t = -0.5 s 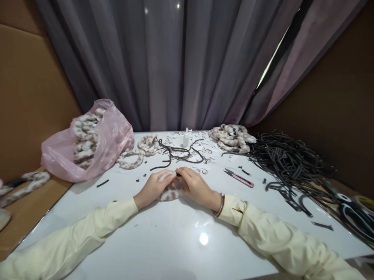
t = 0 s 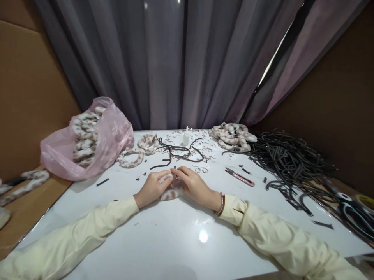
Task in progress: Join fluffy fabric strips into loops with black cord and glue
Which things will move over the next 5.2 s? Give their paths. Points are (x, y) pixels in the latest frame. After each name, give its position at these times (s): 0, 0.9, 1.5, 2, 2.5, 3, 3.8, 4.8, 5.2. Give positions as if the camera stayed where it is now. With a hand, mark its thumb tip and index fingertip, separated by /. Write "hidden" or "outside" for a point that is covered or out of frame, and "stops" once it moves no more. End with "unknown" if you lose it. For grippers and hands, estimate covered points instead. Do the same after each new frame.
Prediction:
left hand: (173, 177)/(173, 183) (174, 172)/(175, 173) (172, 175)/(173, 176) (171, 178)/(176, 177) (168, 177)/(177, 178) (175, 176)/(179, 177) (174, 180)/(171, 183) stops
right hand: (182, 180)/(170, 173) (180, 178)/(172, 165) (180, 177)/(172, 170) (180, 180)/(170, 179) (183, 179)/(174, 173) (183, 176)/(177, 172) (178, 175)/(175, 179) stops

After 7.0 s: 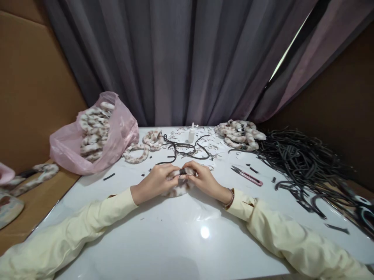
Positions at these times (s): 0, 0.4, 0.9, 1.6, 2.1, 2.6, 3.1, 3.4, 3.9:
fluffy white and brown fabric loop: (177, 185) (179, 183) (181, 181) (182, 175) (182, 175) (180, 175) (178, 177) stops
black cord piece: (182, 171) (185, 172) (185, 172) (189, 181) (189, 183) (187, 183) (187, 179) (183, 166) (185, 174)
left hand: (178, 175)/(182, 175) (179, 178)/(185, 173) (179, 176)/(185, 174) (178, 190)/(189, 182) (177, 194)/(192, 186) (177, 195)/(193, 186) (177, 179)/(187, 173) (172, 159)/(175, 154) (172, 166)/(173, 164)
right hand: (183, 174)/(183, 170) (184, 173)/(185, 173) (185, 174)/(186, 173) (198, 181)/(188, 186) (197, 178)/(198, 191) (195, 180)/(187, 182) (197, 179)/(188, 181) (190, 169)/(186, 159) (192, 171)/(181, 161)

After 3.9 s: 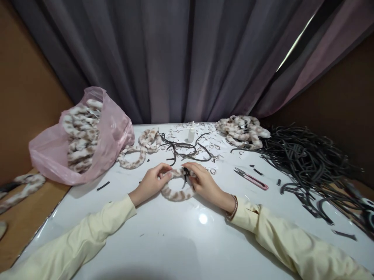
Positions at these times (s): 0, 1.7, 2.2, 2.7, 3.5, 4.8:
fluffy white and brown fabric loop: (177, 185) (175, 183) (175, 183) (175, 183) (178, 179) (188, 165)
black cord piece: (185, 173) (209, 178) (202, 174) (202, 174) (210, 175) (203, 174)
left hand: (172, 174)/(173, 170) (146, 130)/(161, 135) unknown
right hand: (194, 177)/(182, 167) (209, 162)/(200, 149) unknown

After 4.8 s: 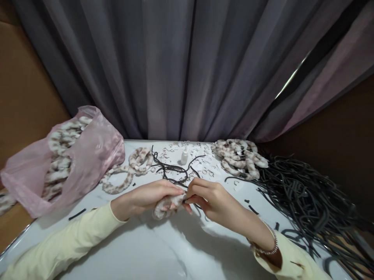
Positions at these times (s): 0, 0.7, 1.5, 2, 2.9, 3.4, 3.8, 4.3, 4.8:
fluffy white and brown fabric loop: (168, 206) (176, 195) (171, 206) (177, 193) (184, 204) (172, 200) (173, 198) (178, 188) (182, 195)
black cord piece: (193, 202) (196, 201) (195, 201) (194, 203) (191, 215) (190, 201) (190, 201) (177, 198) (182, 194)
left hand: (186, 192)/(188, 207) (194, 201)/(192, 207) (189, 183)/(189, 195) (194, 191)/(184, 192) (176, 205)/(192, 199) (181, 183)/(174, 184) (179, 187)/(174, 180) (176, 188)/(177, 183) (181, 195)/(186, 196)
right hand: (193, 196)/(188, 205) (192, 191)/(191, 198) (192, 190)/(189, 194) (191, 191)/(191, 196) (195, 189)/(188, 196) (192, 196)/(176, 196) (184, 192)/(181, 186) (179, 193)/(180, 201) (198, 190)/(190, 196)

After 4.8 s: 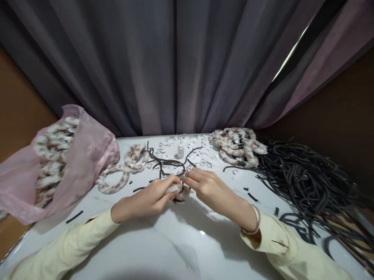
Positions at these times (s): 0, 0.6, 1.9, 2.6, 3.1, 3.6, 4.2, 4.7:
fluffy white and brown fabric loop: (178, 190) (180, 195) (177, 178) (175, 173) (180, 193) (185, 198) (174, 188) (172, 185)
black cord piece: (182, 187) (185, 195) (174, 190) (183, 194) (184, 190) (187, 195) (178, 175) (177, 176)
left hand: (176, 190)/(181, 191) (166, 199)/(187, 195) (162, 187)/(173, 176) (166, 183)/(178, 175) (172, 192)/(183, 193) (169, 199)/(183, 197) (178, 173)/(174, 178) (177, 172)/(171, 177)
right hand: (193, 183)/(186, 190) (188, 187)/(178, 196) (174, 185)/(181, 197) (178, 187)/(184, 196) (187, 189)/(184, 190) (191, 190)/(180, 196) (194, 184)/(177, 180) (175, 181)/(175, 192)

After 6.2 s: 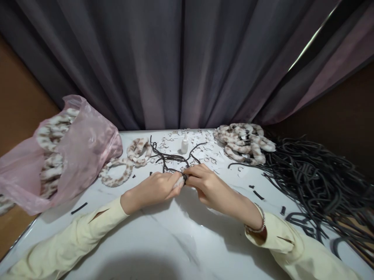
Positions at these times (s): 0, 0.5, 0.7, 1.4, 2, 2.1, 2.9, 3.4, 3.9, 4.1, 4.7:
fluffy white and brown fabric loop: (181, 180) (182, 173) (181, 174) (190, 193) (182, 194) (180, 190) (181, 178) (191, 177) (184, 179) (187, 181) (191, 189)
black cord piece: (185, 177) (184, 174) (183, 175) (189, 181) (183, 170) (181, 171) (183, 170) (186, 179) (184, 179) (185, 177) (191, 185)
left hand: (180, 184)/(177, 186) (182, 174)/(181, 179) (181, 174)/(179, 181) (185, 184)/(184, 190) (184, 163)/(178, 177) (182, 161)/(176, 176) (184, 163)/(178, 177) (183, 179)/(180, 187) (181, 176)/(177, 184) (183, 173)/(176, 184) (189, 182)/(180, 193)
right hand: (200, 185)/(188, 191) (197, 182)/(184, 184) (199, 183)/(184, 186) (188, 175)/(193, 184) (198, 178)/(185, 180) (194, 184)/(180, 184) (183, 174)/(179, 183) (183, 189)/(188, 195) (201, 188)/(191, 188) (200, 175)/(195, 180) (198, 182)/(197, 188)

